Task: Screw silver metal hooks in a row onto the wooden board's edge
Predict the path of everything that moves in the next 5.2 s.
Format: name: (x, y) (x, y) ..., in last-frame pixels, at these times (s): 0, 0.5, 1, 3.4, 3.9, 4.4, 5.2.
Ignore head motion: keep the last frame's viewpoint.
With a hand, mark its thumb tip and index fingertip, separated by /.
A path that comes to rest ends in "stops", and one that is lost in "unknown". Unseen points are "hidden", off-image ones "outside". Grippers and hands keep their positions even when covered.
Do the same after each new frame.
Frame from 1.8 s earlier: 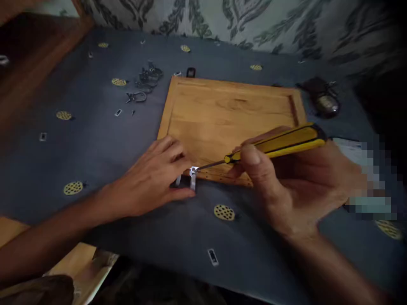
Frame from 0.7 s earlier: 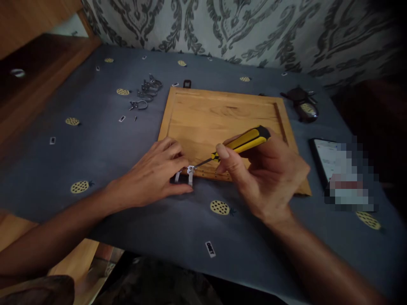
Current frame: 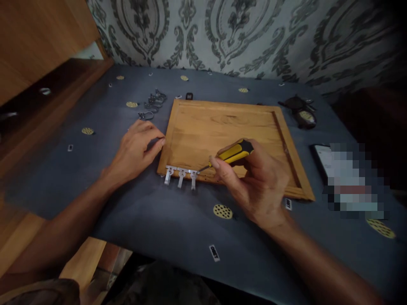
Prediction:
yellow and black screwdriver: (228, 155) (227, 159) (228, 156) (233, 156) (236, 156) (229, 155) (234, 153)
small dark screw: hidden hidden hidden hidden hidden (189, 144) (200, 172)
left hand: (166, 140)/(165, 144) (135, 122)/(128, 114) (141, 130)/(137, 121) (145, 129)/(144, 131) unknown
right hand: (210, 157)/(224, 171) (213, 157)/(225, 168) (215, 155)/(224, 166) (218, 155)/(236, 168) (218, 156)/(236, 170) (214, 154)/(232, 167) (216, 154)/(236, 167)

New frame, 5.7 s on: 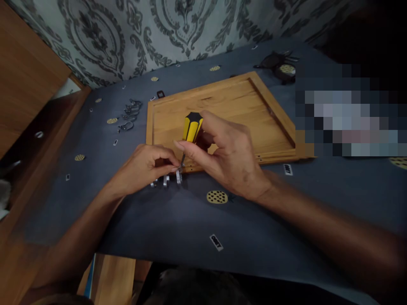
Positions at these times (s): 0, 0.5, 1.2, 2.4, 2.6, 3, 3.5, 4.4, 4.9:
right hand: (174, 140)/(197, 148) (174, 141)/(197, 147) (174, 141)/(198, 146) (173, 140)/(188, 143) (175, 139)/(191, 144) (174, 141)/(192, 145) (174, 142)/(198, 148) unknown

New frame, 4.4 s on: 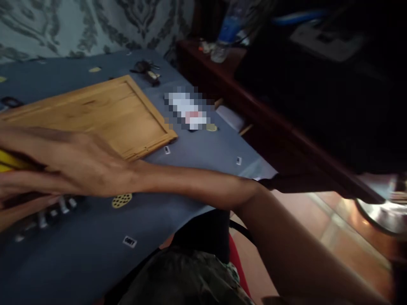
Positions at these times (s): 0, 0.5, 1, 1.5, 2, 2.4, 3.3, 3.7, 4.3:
yellow and black screwdriver: (18, 159) (21, 160) (16, 158) (21, 159) (20, 157) (13, 159) (12, 158) (17, 156) (8, 155)
small dark screw: hidden hidden (69, 189) (25, 201) (16, 204) (11, 206) (8, 206) (14, 203) outside

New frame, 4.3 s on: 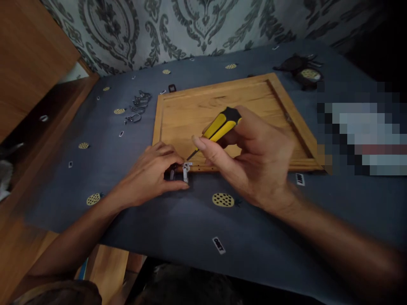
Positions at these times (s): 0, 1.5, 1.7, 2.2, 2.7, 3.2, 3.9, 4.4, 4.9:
yellow and black screwdriver: (215, 130) (216, 130) (216, 130) (218, 130) (217, 130) (218, 129) (208, 135) (180, 128) (169, 135)
right hand: (189, 138)/(216, 150) (196, 136)/(214, 143) (195, 136)/(215, 145) (194, 136)/(217, 145) (194, 137)/(213, 146) (194, 136)/(216, 145) (190, 141)/(208, 148) (171, 138)/(185, 147) (158, 146)/(179, 137)

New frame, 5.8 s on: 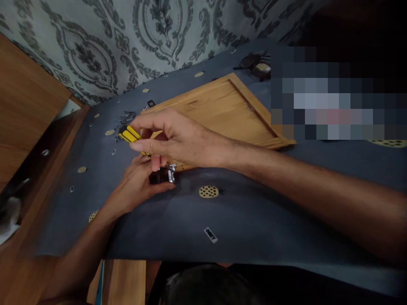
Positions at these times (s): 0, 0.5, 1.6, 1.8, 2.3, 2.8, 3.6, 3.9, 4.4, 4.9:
yellow and black screwdriver: (140, 144) (142, 144) (148, 134) (148, 134) (146, 140) (145, 138) (147, 135) (146, 139) (147, 133) (146, 137)
right hand: (128, 150)/(144, 150) (130, 150)/(144, 144) (132, 133)/(151, 134) (134, 134)/(149, 135) (134, 139)/(151, 139) (134, 137)/(149, 138) (134, 133)/(150, 134) (133, 137)/(153, 138) (132, 132)/(151, 136) (134, 136)/(154, 136)

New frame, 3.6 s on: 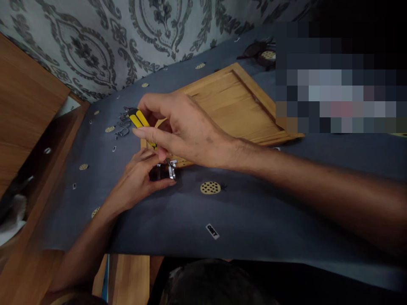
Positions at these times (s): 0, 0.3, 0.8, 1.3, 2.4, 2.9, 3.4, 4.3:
yellow and black screwdriver: (145, 130) (143, 134) (144, 127) (144, 132) (143, 138) (147, 123) (147, 127) (142, 133)
right hand: (131, 128)/(148, 129) (130, 132)/(151, 133) (128, 127)/(148, 130) (131, 131)/(152, 131) (132, 138)/(146, 143) (130, 118)/(153, 124) (136, 126)/(153, 128) (129, 132)/(151, 138)

